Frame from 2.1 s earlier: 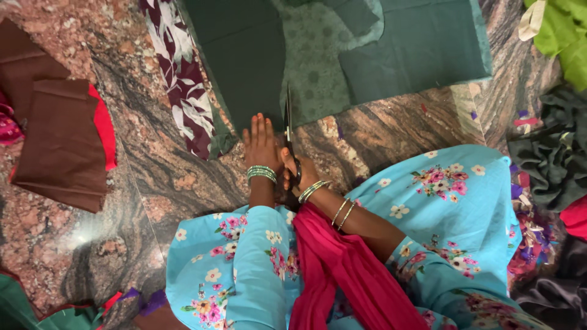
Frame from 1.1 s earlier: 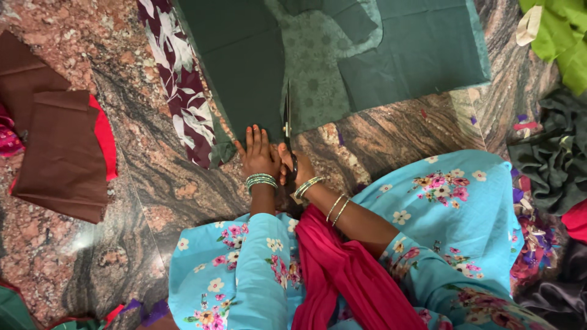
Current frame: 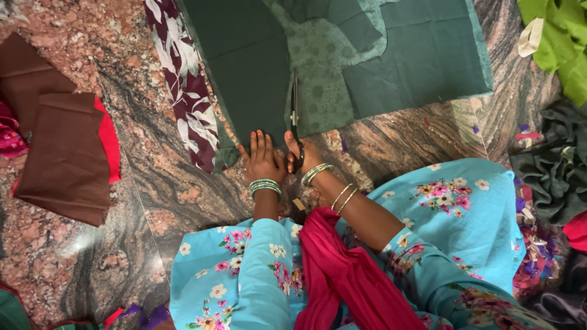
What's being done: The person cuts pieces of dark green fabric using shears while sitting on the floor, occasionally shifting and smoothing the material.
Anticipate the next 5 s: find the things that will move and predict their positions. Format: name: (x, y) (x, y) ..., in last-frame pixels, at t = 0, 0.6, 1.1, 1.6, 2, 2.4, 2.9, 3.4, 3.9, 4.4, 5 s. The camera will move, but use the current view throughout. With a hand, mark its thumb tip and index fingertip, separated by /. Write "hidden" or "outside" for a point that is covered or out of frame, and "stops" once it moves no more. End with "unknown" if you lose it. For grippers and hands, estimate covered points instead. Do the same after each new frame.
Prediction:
black-handled metal shears: (294, 119) (301, 109) (302, 101) (306, 97) (309, 90) (312, 81) (307, 64) (309, 54) (309, 42) (304, 31) (300, 18)
left hand: (275, 154)/(266, 135) (274, 152)/(266, 134) (275, 152)/(266, 133) (275, 151)/(265, 133) (275, 149)/(266, 132) (275, 147)/(263, 131) (267, 46)/(241, 23) (265, 42)/(241, 20) (267, 40)/(242, 18) stops
right hand: (288, 132)/(291, 155) (297, 118)/(300, 139) (300, 112)/(303, 134) (305, 108)/(311, 126) (307, 102)/(317, 121) (309, 93)/(321, 110) (305, 80)/(319, 98) (308, 75)/(324, 90) (312, 61)/(326, 76) (307, 49)/(323, 63) (303, 36)/(319, 50)

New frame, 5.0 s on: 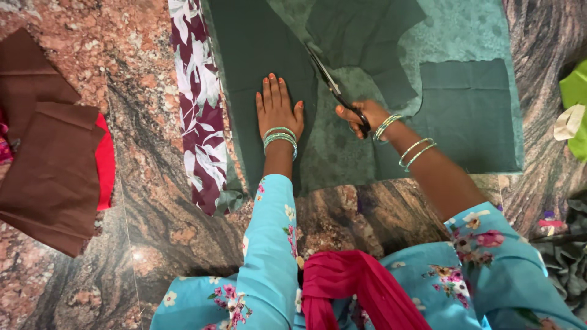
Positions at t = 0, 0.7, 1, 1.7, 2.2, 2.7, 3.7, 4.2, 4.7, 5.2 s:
black-handled metal shears: (336, 91) (333, 72) (331, 65) (319, 52) (309, 43) (297, 36) (288, 17) (279, 9) outside outside
right hand: (336, 109)/(348, 122) (337, 89)/(355, 103) (336, 83)/(354, 95) (324, 63)/(339, 78) (313, 50)/(327, 72) (301, 40)/(316, 64) (289, 16)/(303, 43) (281, 5)/(291, 40) outside/(278, 25) outside/(274, 17)

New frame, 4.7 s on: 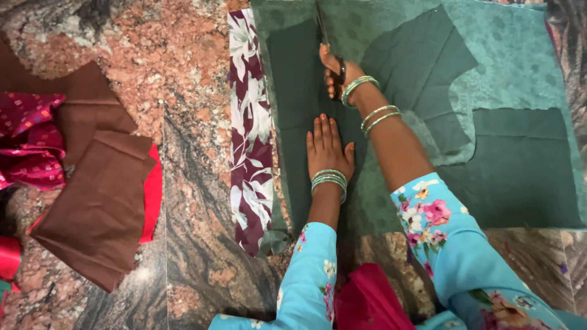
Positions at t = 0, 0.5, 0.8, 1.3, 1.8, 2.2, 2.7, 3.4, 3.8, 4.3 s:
black-handled metal shears: (328, 50) (323, 43) (324, 39) (326, 37) (367, 62) (406, 179) (425, 231) (391, 158) (383, 132) (380, 125)
dark green sleeve-shaped fabric piece: (314, 126) (314, 126) (314, 126) (314, 126) (296, 156) (291, 213) (291, 239) (292, 227) (291, 218) (293, 216)
maroon and white floral fabric strip: (250, 131) (250, 131) (250, 131) (250, 131) (225, 152) (212, 198) (220, 217) (219, 202) (218, 194) (222, 193)
left hand: (350, 143)/(328, 118) (349, 144)/(327, 119) (349, 144)/(328, 119) (346, 148)/(325, 122) (329, 185)/(309, 155) (317, 249)/(299, 216) (321, 288)/(303, 255) (313, 180)/(279, 160) (314, 172)/(280, 151) (316, 171)/(282, 151)
right hand: (323, 46)/(329, 74) (318, 40)/(326, 66) (320, 32)/(325, 63) (318, 37)/(326, 63) (376, 74)/(372, 100) (424, 201)/(412, 209) (444, 256)/(448, 259) (410, 170)/(428, 175) (400, 145)/(419, 142) (400, 142)/(411, 138)

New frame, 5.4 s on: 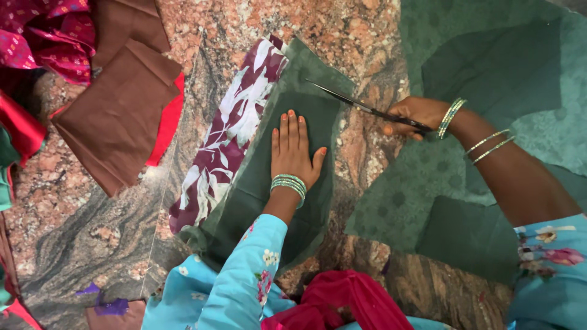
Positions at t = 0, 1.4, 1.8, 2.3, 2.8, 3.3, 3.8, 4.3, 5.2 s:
black-handled metal shears: (371, 109) (344, 88) (347, 89) (335, 75) (344, 67) (344, 70) (342, 65) (340, 74) (336, 75)
maroon and white floral fabric strip: (230, 135) (230, 135) (230, 135) (230, 135) (235, 127) (234, 129) (237, 127) (237, 128) (235, 123)
right hand: (385, 131)/(402, 133) (355, 112)/(369, 107) (365, 111)/(381, 110) (359, 114)/(382, 81) (380, 95)/(392, 76) (371, 112)/(393, 75) (380, 87)/(389, 70) (369, 111)/(387, 78) (360, 115)/(383, 80)

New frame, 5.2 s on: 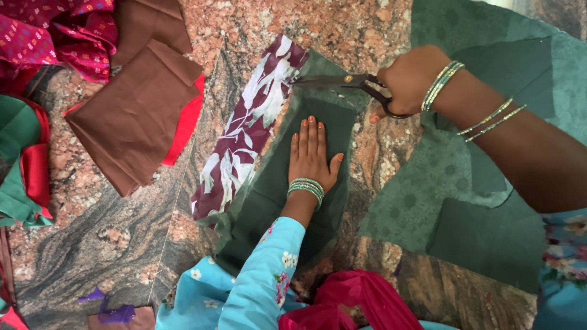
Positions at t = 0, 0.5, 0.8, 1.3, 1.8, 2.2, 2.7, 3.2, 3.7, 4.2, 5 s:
black-handled metal shears: (350, 81) (356, 75) (366, 72) (413, 239) (380, 284) (388, 278) (388, 280) (373, 304) (382, 307) (391, 317) (380, 313)
dark green sleeve-shaped fabric piece: (299, 181) (299, 181) (299, 181) (299, 181) (299, 181) (299, 181) (299, 195) (279, 242) (279, 251) (301, 236) (289, 277)
maroon and white floral fabric strip: (249, 126) (250, 110) (257, 90) (236, 237) stops
left hand: (339, 153)/(318, 122) (340, 154)/(318, 122) (339, 154)/(318, 121) (334, 158)/(311, 126) (335, 160)/(313, 134) (320, 113)/(324, 90) (323, 124)/(326, 110) (264, 261)/(263, 255) (284, 210)/(291, 193) (304, 198)/(303, 188) (272, 238)/(279, 222)
right hand: (375, 121)/(398, 86) (373, 106)/(393, 89) (375, 90)/(389, 108) (427, 287)/(400, 272) outside/(375, 319) (386, 327)/(379, 314) (397, 322)/(377, 309) outside outside outside outside

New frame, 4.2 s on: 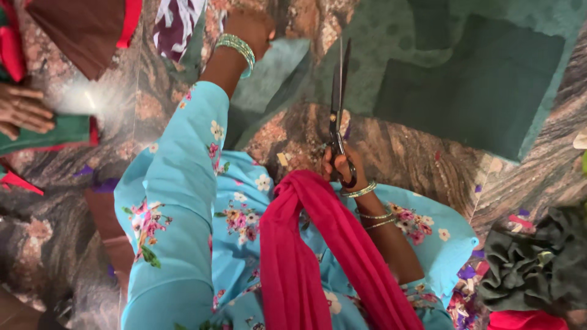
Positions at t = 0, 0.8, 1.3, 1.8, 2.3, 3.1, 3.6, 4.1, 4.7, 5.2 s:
black-handled metal shears: (336, 124) (329, 128) (331, 121) (333, 120) (334, 120) (333, 126) (326, 166) (348, 163) (366, 140) (343, 144)
dark green sleeve-shaped fabric piece: (264, 84) (253, 111) (255, 87) (261, 75) (269, 75) (264, 69) (257, 66) stops
left hand: (267, 54)/(265, 43) (240, 92)/(244, 74) (243, 77)/(249, 59) (252, 95)/(254, 91) (260, 71)/(262, 46) (267, 102)/(264, 68) (306, 192)/(309, 168) (291, 212)/(296, 199) (307, 133)/(308, 112) (335, 114)/(333, 81)
right hand: (340, 164)/(327, 159) (334, 166)/(324, 163) (337, 162)/(326, 159) (338, 160)/(327, 158) (337, 158)/(328, 156) (330, 161)/(324, 162) (314, 199)/(313, 198) (336, 201)/(324, 196) (358, 161)/(344, 170) (333, 155)/(322, 172)

